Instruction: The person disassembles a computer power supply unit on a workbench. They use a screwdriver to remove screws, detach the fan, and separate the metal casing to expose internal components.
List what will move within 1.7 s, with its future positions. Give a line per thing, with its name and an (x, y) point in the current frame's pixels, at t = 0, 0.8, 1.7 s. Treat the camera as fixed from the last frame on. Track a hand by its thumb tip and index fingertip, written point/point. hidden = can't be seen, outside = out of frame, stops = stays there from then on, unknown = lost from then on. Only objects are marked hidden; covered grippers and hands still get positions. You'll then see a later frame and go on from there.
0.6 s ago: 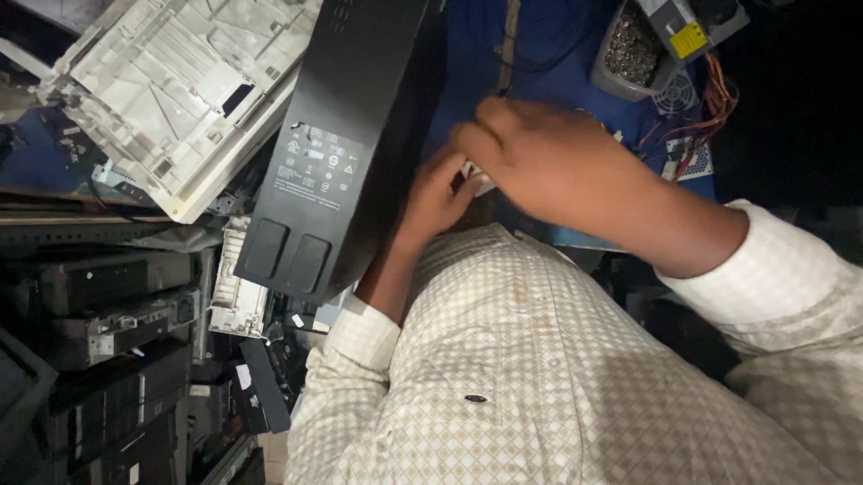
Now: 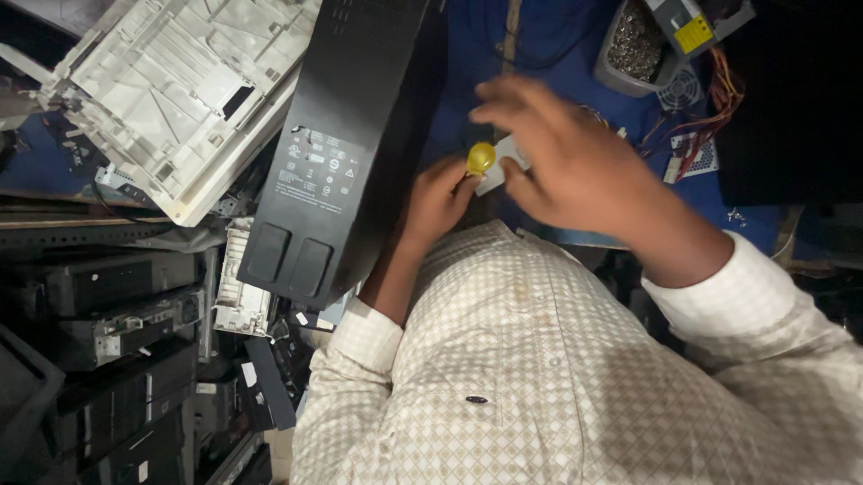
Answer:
yellow-handled screwdriver: (479, 160) (428, 214) (451, 119)
left hand: (478, 179)/(476, 162) (488, 213)/(484, 203) (437, 159)/(434, 147)
right hand: (506, 164)/(482, 110) (508, 190)/(489, 201) outside

